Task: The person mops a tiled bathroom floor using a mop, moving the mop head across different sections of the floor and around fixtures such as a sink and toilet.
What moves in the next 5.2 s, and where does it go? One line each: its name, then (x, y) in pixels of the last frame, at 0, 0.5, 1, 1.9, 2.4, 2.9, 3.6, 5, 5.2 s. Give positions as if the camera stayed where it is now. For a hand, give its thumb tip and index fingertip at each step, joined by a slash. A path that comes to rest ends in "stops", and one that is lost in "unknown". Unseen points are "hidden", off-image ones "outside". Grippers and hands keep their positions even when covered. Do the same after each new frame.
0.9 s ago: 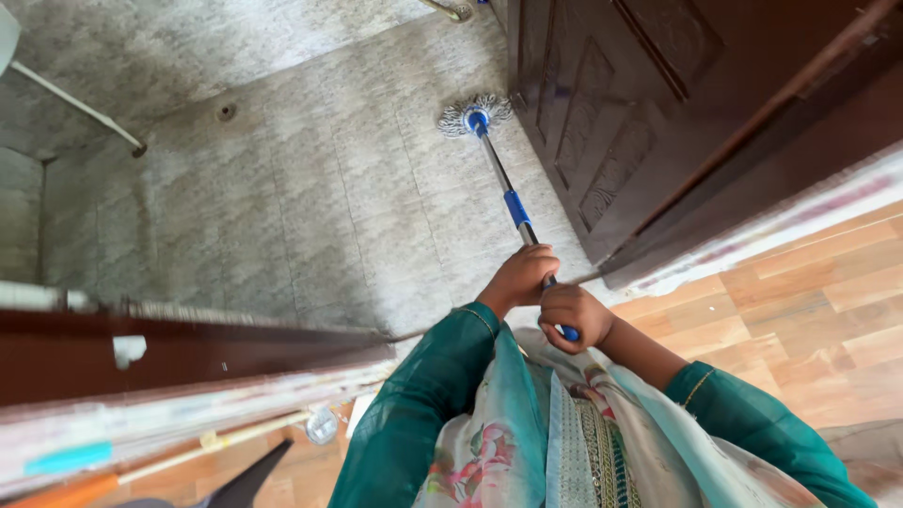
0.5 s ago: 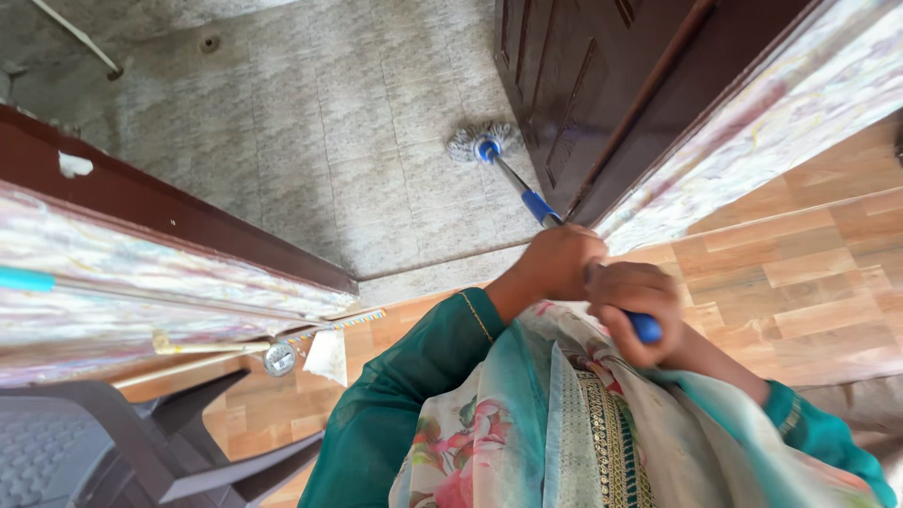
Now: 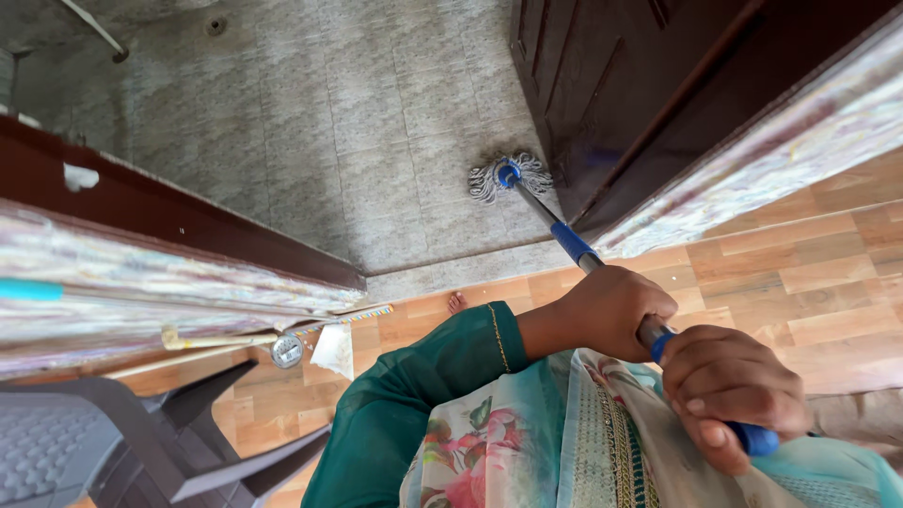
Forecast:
string mop with blue and steel handle: (567, 240) (482, 149) (487, 166) (549, 335) (448, 179) (434, 197) (488, 391) (418, 333) (413, 408)
left hand: (663, 349)/(632, 322) (530, 239)/(522, 229) (527, 247)/(519, 242) (601, 414)/(602, 421) (502, 398)/(520, 389) (465, 313)/(458, 260) (577, 491)/(570, 473) (530, 388)/(519, 370) (543, 475)/(523, 455)
right hand: (706, 422)/(707, 403) (503, 258)/(504, 256) (498, 280)/(499, 277) (650, 464)/(647, 453) (471, 278)/(468, 266) (468, 292)/(467, 291) outside (514, 482)/(512, 479) outside

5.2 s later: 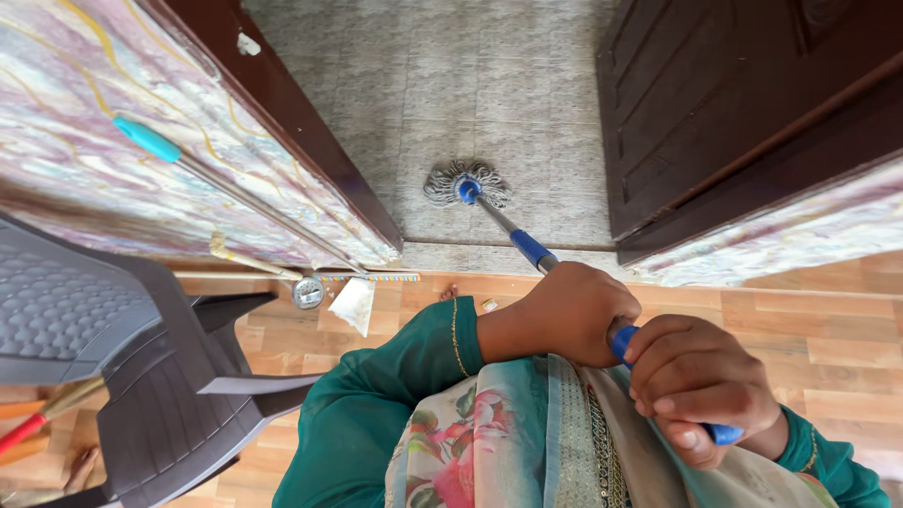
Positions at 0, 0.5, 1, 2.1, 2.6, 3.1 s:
string mop with blue and steel handle: (526, 246) (520, 191) (504, 101) (469, 222) (361, 132) (375, 147)
left hand: (623, 342)/(606, 323) (587, 290)/(574, 271) (533, 190)/(530, 181) (597, 304)/(573, 285) (435, 204)/(423, 194) (442, 204)/(439, 202)
right hand: (672, 414)/(667, 398) (581, 318)/(587, 310) (525, 214)/(525, 197) (647, 335)/(643, 325) (409, 208)/(413, 212) (423, 217)/(425, 223)

